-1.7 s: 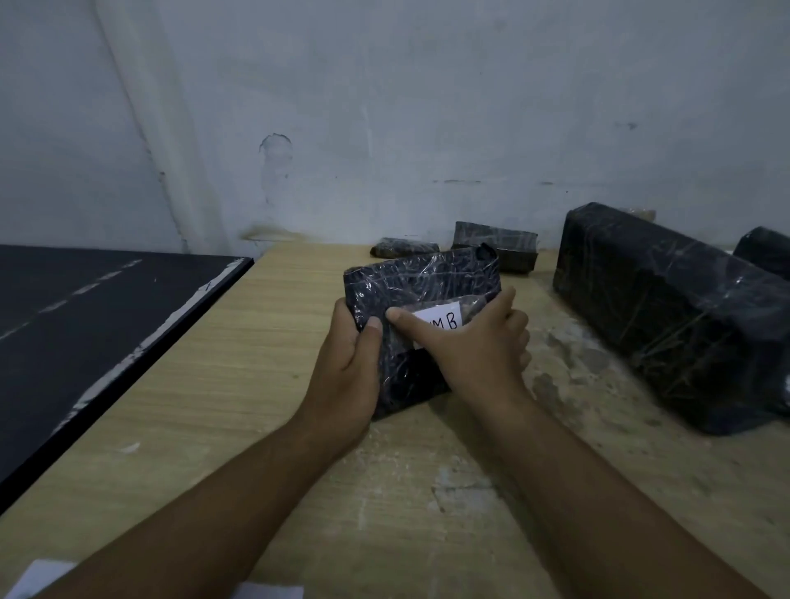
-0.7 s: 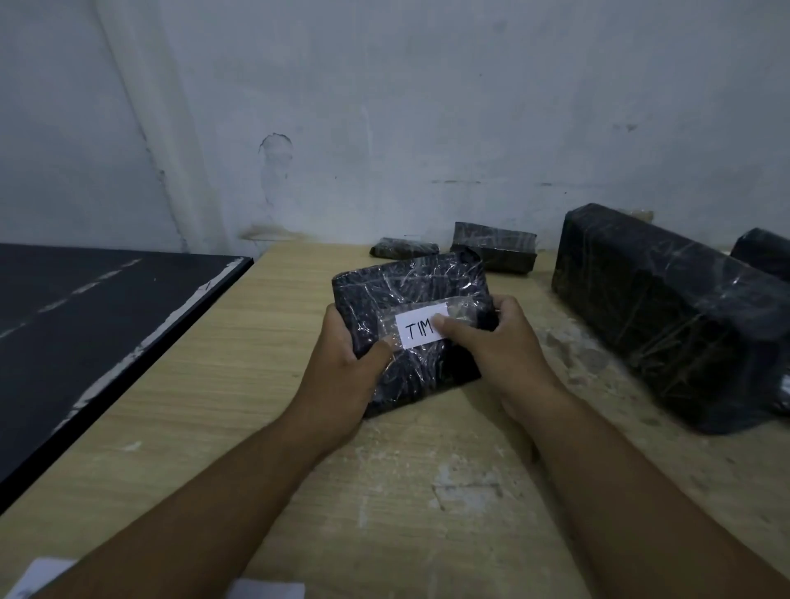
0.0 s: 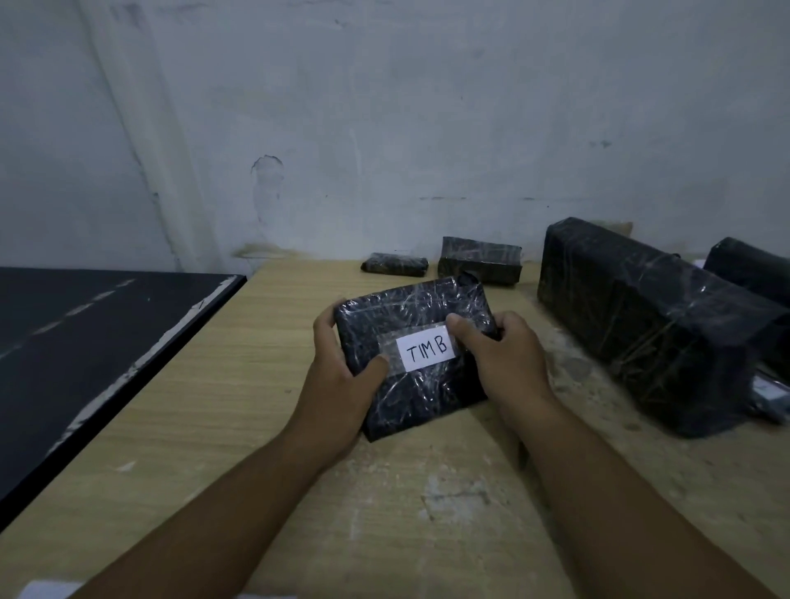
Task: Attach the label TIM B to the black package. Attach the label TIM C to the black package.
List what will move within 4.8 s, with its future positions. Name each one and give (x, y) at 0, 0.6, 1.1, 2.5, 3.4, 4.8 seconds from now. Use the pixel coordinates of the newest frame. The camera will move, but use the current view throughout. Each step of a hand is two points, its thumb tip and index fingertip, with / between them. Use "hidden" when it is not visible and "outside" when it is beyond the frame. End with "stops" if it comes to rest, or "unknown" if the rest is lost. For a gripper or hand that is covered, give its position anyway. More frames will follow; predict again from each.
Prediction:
flat black package labeled TIM B: (416, 353) (419, 357) (483, 374) (540, 375) stops
box-shaped black wrapped package: (480, 261) (480, 261) (480, 261) (470, 255) (351, 329) (312, 453)
left hand: (390, 353)/(354, 301) (373, 339)/(361, 319) (370, 351)/(371, 383) (344, 325)/(340, 306) (309, 284)/(319, 315) (281, 399)/(293, 411)
right hand: (452, 314)/(474, 332) (472, 311)/(477, 330) (401, 338)/(413, 317) (440, 276)/(453, 236) (342, 358)/(349, 300) (293, 586)/outside

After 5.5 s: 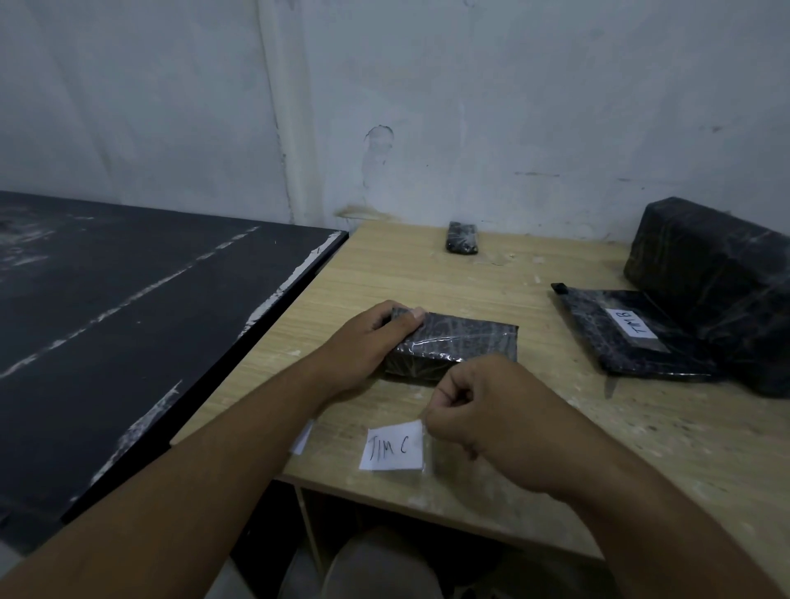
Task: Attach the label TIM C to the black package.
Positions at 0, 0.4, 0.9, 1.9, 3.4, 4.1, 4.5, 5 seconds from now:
white paper label "TIM C": (393, 447) (399, 457) (396, 444) (480, 313) (459, 338) (459, 334) (459, 331) (458, 343)
left hand: (422, 307)/(423, 329) (419, 302)/(423, 330) (428, 341)/(429, 311) (421, 256)/(436, 289) (423, 310)/(406, 329) (415, 315)/(385, 335) (426, 302)/(398, 306) (422, 315)/(421, 316)
right hand: (432, 418)/(443, 433) (411, 442)/(439, 453) (407, 419)/(433, 441) (504, 307)/(522, 327) (483, 337)/(501, 360) (485, 326)/(526, 342) (488, 310)/(493, 325) (450, 322)/(500, 322)

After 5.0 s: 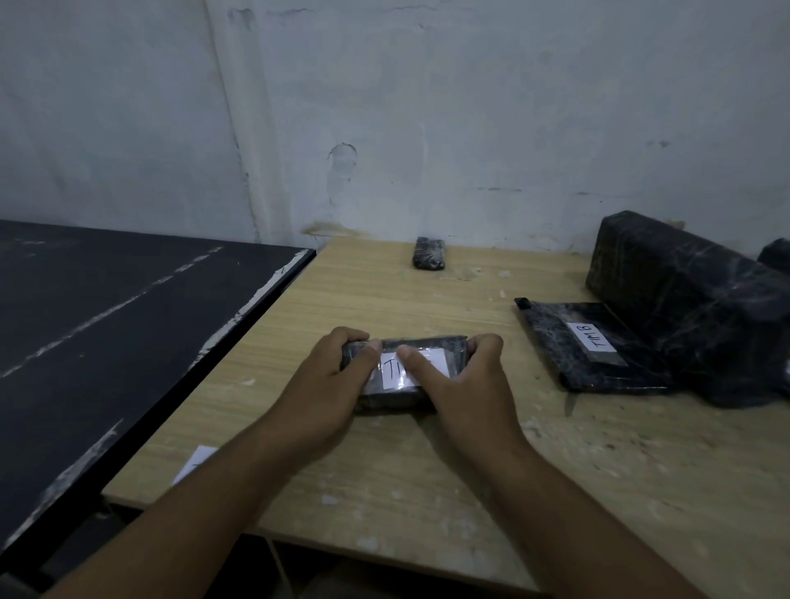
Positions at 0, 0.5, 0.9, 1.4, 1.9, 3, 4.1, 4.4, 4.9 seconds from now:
white paper label "TIM C": (413, 368) (417, 375) (415, 372) (413, 368) (414, 370) (417, 371) (421, 370) (431, 368) (435, 369)
left hand: (377, 340)/(377, 340) (377, 347)/(374, 339) (364, 337)/(371, 347) (395, 367)/(371, 335) (400, 377)/(370, 336) (393, 349)/(377, 345) (383, 348)/(381, 347) (398, 356)/(381, 344) (430, 409)/(380, 338)
right hand: (404, 347)/(456, 344) (450, 333)/(451, 331) (455, 331)/(453, 318) (428, 347)/(454, 311) (422, 358)/(456, 315) (432, 336)/(446, 326) (436, 338)/(450, 327) (466, 326)/(458, 323) (398, 363)/(456, 324)

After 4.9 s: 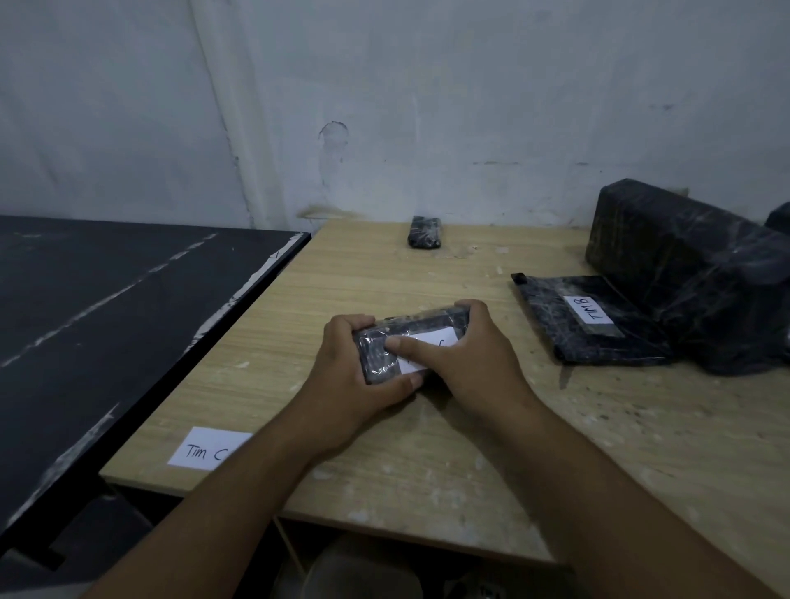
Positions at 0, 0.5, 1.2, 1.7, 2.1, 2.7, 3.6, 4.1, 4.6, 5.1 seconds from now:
box-shaped black wrapped package: (412, 346) (416, 347) (417, 341) (432, 341) (468, 329) (499, 271) (508, 275) stops
small black wrapped package: (425, 232) (425, 232) (425, 232) (425, 232) (425, 232) (425, 232) (425, 232) (413, 231) (384, 267) (367, 319)
white paper label "TIM C": (427, 346) (426, 348) (427, 338) (448, 338) (484, 306) (516, 254) (523, 251) stops
left hand: (421, 384)/(371, 316) (426, 395)/(374, 318) (423, 383)/(375, 323) (432, 396)/(393, 320) (459, 380)/(440, 303) (412, 316)/(407, 284) (433, 246)/(419, 217) (411, 249)/(396, 243) (385, 288)/(372, 268) (358, 347)/(366, 314)
right hand: (386, 340)/(448, 300) (443, 301)/(442, 314) (451, 333)/(448, 307) (471, 301)/(466, 290) (444, 304)/(482, 278) (485, 297)/(478, 262) (418, 289)/(428, 285) (425, 288)/(434, 276) (423, 291)/(430, 291) (395, 330)/(384, 292)

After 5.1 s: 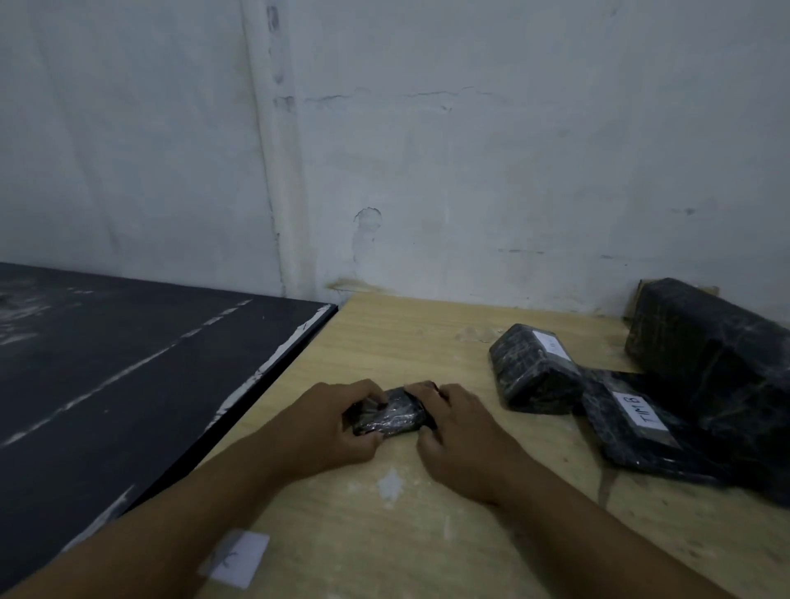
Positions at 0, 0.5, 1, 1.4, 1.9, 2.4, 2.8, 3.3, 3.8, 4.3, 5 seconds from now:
small black wrapped package: (393, 413) (364, 462) (343, 483) (343, 483) (343, 483) (343, 483) (343, 483) (343, 483) (356, 482) (357, 481) (374, 424)
white paper label "Tim C": (235, 557) (235, 557) (235, 557) (235, 557) (213, 555) (216, 540) (321, 451) (371, 446) (372, 454) (371, 457) (388, 414)
left hand: (381, 441)/(390, 404) (337, 411)/(322, 449) (297, 431)/(307, 434) (284, 438)/(295, 435) (229, 492)/(257, 493) (220, 526)/(216, 524) (293, 442)/(287, 448) (342, 435)/(313, 454) (347, 436)/(323, 451) (337, 426)/(318, 434) (375, 410)/(337, 396)
right hand: (419, 423)/(409, 380) (368, 435)/(410, 453) (251, 526)/(274, 533) (251, 529)/(272, 550) (228, 543)/(252, 556) (238, 509)/(273, 514) (352, 449)/(367, 462) (405, 444)/(413, 452) (408, 454)/(415, 467) (406, 448)/(415, 457) (428, 398)/(432, 414)

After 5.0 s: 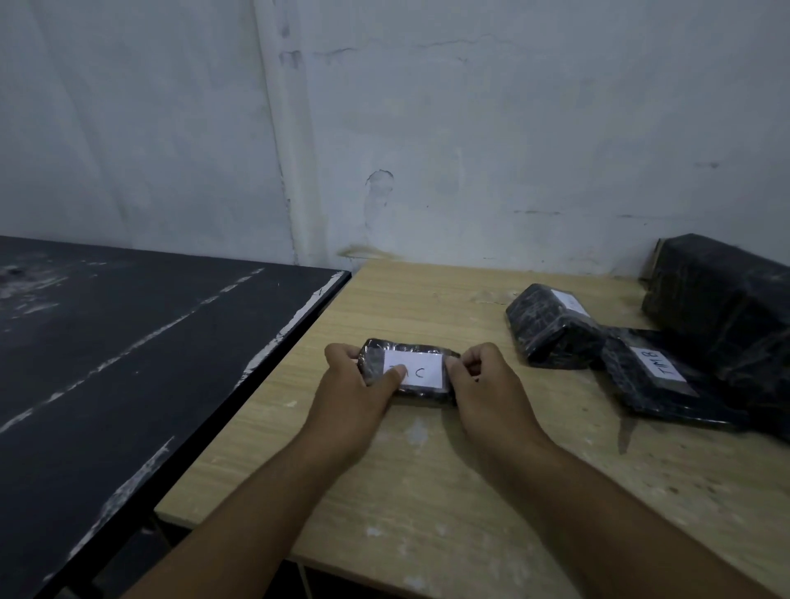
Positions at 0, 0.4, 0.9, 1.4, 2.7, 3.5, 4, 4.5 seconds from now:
small black wrapped package: (409, 369) (436, 323) (436, 324) (432, 319) (442, 323) (447, 330) stops
white paper label "Tim C": (412, 369) (434, 330) (431, 331) (426, 328) (437, 334) (444, 339) (433, 338) (440, 336)
left hand: (401, 364)/(362, 352) (402, 321)/(410, 325) (385, 315)/(406, 330) (378, 318)/(398, 334) (406, 315)/(413, 334) (396, 315)/(416, 334) (413, 336)/(409, 337) (400, 330)/(414, 336)
right hand: (452, 352)/(456, 368) (435, 327)/(452, 323) (476, 313)/(449, 323) (472, 302)/(431, 325) (474, 306)/(454, 326) (491, 318)/(457, 327) (460, 324)/(456, 306) (432, 317)/(452, 315)

